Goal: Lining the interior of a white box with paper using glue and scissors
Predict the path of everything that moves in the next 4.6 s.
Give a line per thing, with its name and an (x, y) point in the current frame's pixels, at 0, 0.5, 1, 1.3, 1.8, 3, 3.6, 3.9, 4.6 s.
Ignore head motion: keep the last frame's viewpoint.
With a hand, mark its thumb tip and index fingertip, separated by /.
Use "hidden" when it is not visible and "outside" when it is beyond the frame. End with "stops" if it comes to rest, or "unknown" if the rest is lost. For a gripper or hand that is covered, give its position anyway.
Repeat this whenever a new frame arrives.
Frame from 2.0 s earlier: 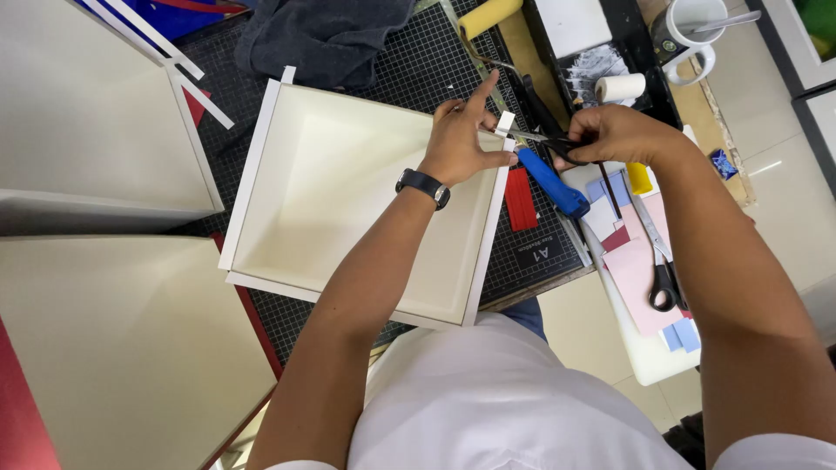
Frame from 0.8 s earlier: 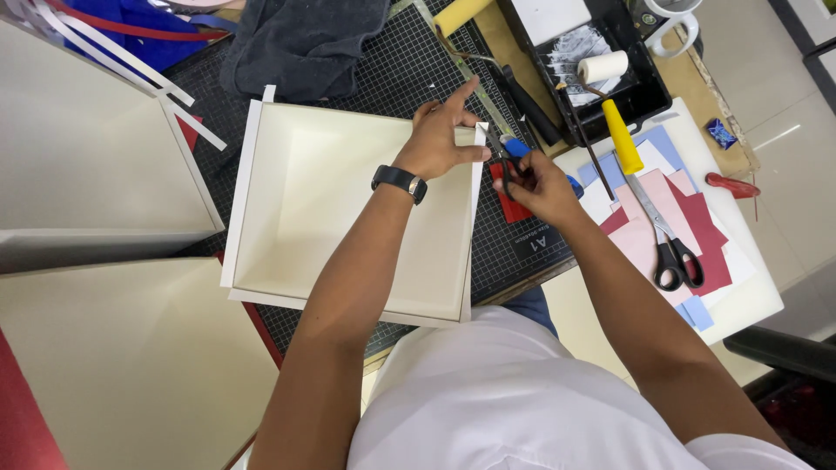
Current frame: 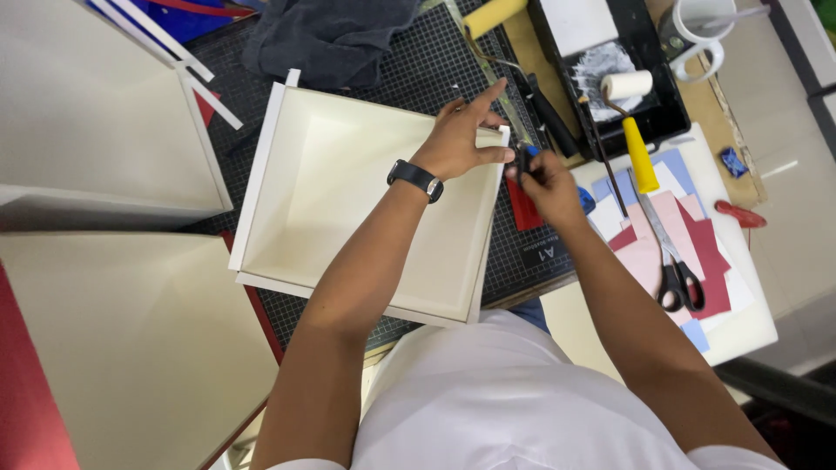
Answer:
white open box with paper flaps: (371, 205) (381, 203) (378, 202) (379, 201) (377, 200) (370, 188) (370, 170) (374, 161) (366, 170)
small black-handled scissors: (520, 157) (393, 95) (326, 94) (328, 92) (321, 89) (400, 114) (603, 204) (566, 241) (528, 265)
left hand: (513, 158)/(504, 81) (295, 106)/(257, 53) (292, 90)/(262, 57) (288, 88)/(257, 54) (287, 87)/(256, 56) (288, 74)/(297, 18) (491, 179)/(523, 158) (480, 275)/(486, 239) (480, 253)/(478, 253)
right hand: (514, 172)/(532, 173) (397, 122)/(431, 101) (332, 121)/(365, 97) (340, 118)/(370, 93) (333, 112)/(358, 90) (400, 139)/(419, 133) (582, 219)/(589, 231) (547, 257)/(564, 261) (521, 285)/(545, 265)

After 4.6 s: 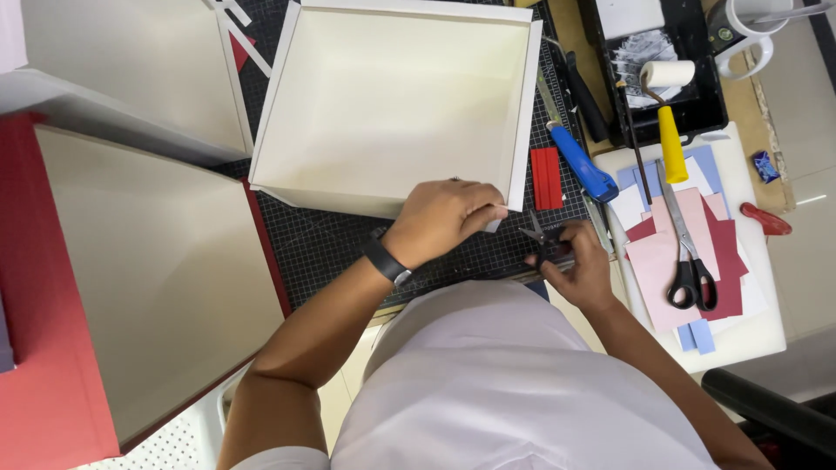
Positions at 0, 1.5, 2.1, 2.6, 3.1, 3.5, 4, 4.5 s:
white open box with paper flaps: (397, 112) (397, 115) (394, 115) (391, 118) (391, 117) (392, 127) (389, 139) (397, 169)
small black-handled scissors: (543, 242) (540, 219) (526, 208) (520, 205) (521, 207) (580, 122) (467, 73) (536, 158)
left hand: (501, 210)/(499, 211) (499, 199)/(524, 148) (492, 200)/(520, 141) (490, 200)/(520, 137) (487, 200)/(516, 137) (469, 247)/(494, 208) (303, 58)/(297, 25) (445, 51)/(459, 40)
right hand: (533, 260)/(561, 243) (532, 234)/(562, 223) (524, 226)/(550, 208) (516, 223)/(549, 206) (516, 223)/(543, 214) (548, 141)/(585, 146) (464, 101)/(495, 88) (516, 177)/(548, 160)

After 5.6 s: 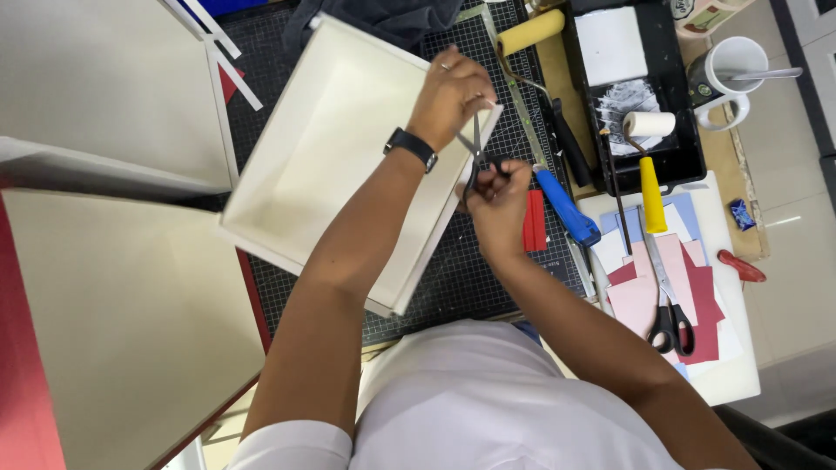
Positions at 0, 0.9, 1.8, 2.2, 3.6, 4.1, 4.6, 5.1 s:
small black-handled scissors: (478, 159) (550, 210) (548, 201) (549, 201) (538, 205) (517, 206) (507, 197) (537, 210)
left hand: (498, 101)/(495, 100) (517, 197)/(514, 163) (515, 197)/(511, 167) (514, 197)/(511, 167) (517, 198)/(513, 166) (506, 198)/(516, 160) (507, 200)/(511, 169) (496, 178)/(514, 163)
right hand: (463, 191)/(498, 172) (547, 237)/(566, 226) (552, 232)/(570, 222) (555, 234)/(571, 217) (539, 230)/(549, 230) (498, 225)/(530, 222) (490, 210)/(517, 213) (534, 239)/(559, 232)

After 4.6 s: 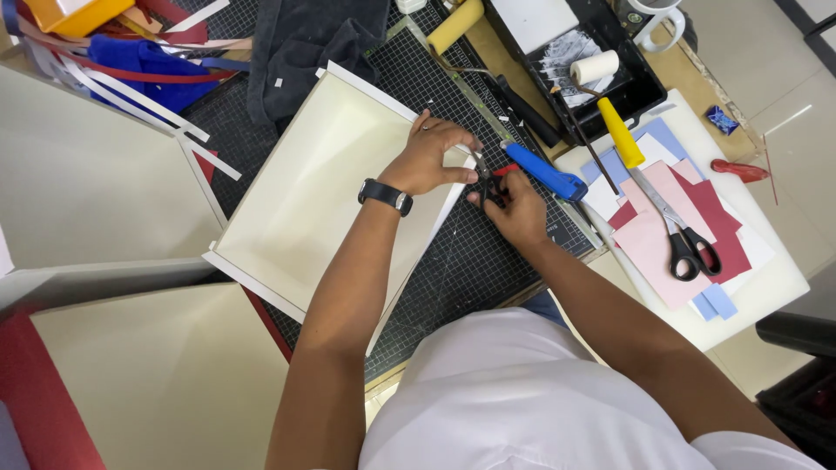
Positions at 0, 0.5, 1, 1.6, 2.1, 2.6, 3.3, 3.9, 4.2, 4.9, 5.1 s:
white open box with paper flaps: (340, 206) (344, 209) (360, 220) (380, 202) (384, 210) (387, 218) (388, 219) (388, 216) (379, 214) (386, 215) (388, 215)
small black-handled scissors: (486, 180) (520, 182) (520, 196) stops
thin dark glue brush: (587, 141) (587, 141) (587, 141) (613, 68) outside (507, 53) (468, 100) (478, 95) (472, 127) (480, 70) (462, 55)
left hand: (481, 182)/(476, 152) (466, 165)/(477, 146) (473, 135)/(475, 129) (429, 84)/(429, 77) (434, 86)/(417, 72) (444, 99)/(421, 81) (445, 97)/(419, 85) (442, 98)/(422, 82) (420, 101)/(428, 82) (428, 87)/(426, 82) (427, 87)/(425, 84)
right hand: (474, 197)/(499, 191) (525, 210)/(546, 196) (561, 172)/(570, 159) (606, 62)/(612, 62) outside/(618, 4) (504, 47)/(502, 54) (453, 92)/(448, 97) (463, 87)/(456, 91) (441, 140)/(462, 122) (469, 54)/(458, 65) (435, 61)/(452, 57)

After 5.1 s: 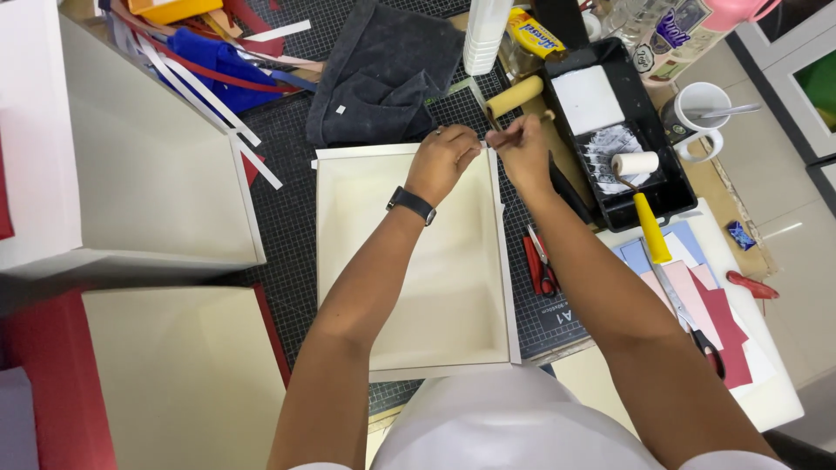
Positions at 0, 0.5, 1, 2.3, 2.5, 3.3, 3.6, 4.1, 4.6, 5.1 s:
thin dark glue brush: (520, 131) (516, 129) (514, 131) (527, 190) stops
left hand: (480, 150)/(480, 148) (484, 150)/(484, 144) (484, 150)/(481, 144) (475, 133)/(484, 101) (477, 147)/(492, 105) (476, 143)/(507, 103) (474, 145)/(508, 107) (476, 149)/(486, 74) (365, 94)/(371, 98) (386, 62)/(363, 61)
right hand: (493, 129)/(510, 130) (488, 134)/(507, 128) (488, 133)/(511, 127) (486, 196)/(512, 198) stops

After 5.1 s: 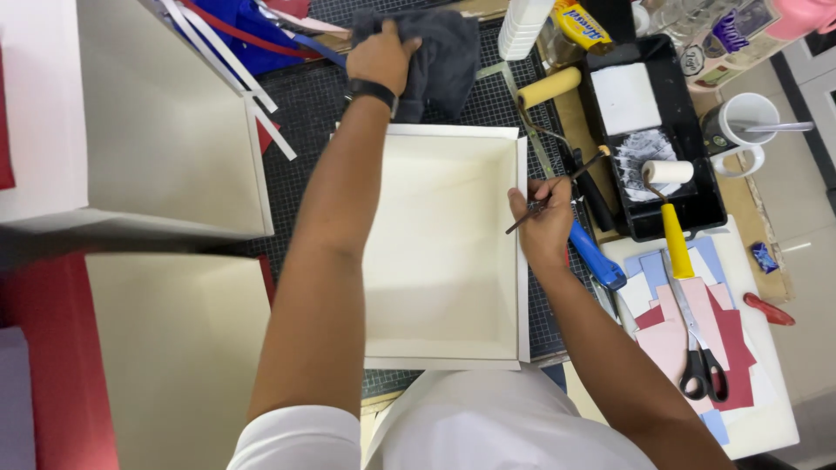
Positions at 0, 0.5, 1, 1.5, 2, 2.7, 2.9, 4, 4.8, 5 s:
white open box with paper flaps: (426, 245) (415, 230) (385, 249) (415, 276) (416, 272) (414, 277) stops
thin dark glue brush: (556, 191) (575, 207) (675, 149) (679, 142) (688, 144) (574, 196) (568, 193) (584, 201) (551, 229) (552, 231)
left hand: (417, 38)/(392, 34) (368, 142)/(328, 84) (468, 166)/(488, 117) (496, 186)/(503, 139) (525, 195)/(510, 133) (529, 195)/(496, 122) (528, 198)/(495, 121) (526, 191)/(499, 123) (510, 151)/(516, 110) (514, 173)/(507, 168)
right hand: (515, 192)/(540, 198) (544, 203)/(548, 211) (670, 127)/(670, 151) (668, 124)/(673, 143) (668, 131)/(668, 144) (561, 181)/(552, 183) (552, 179)/(542, 184) (570, 192)/(559, 184) (521, 229)/(540, 222) (521, 230)/(542, 223)

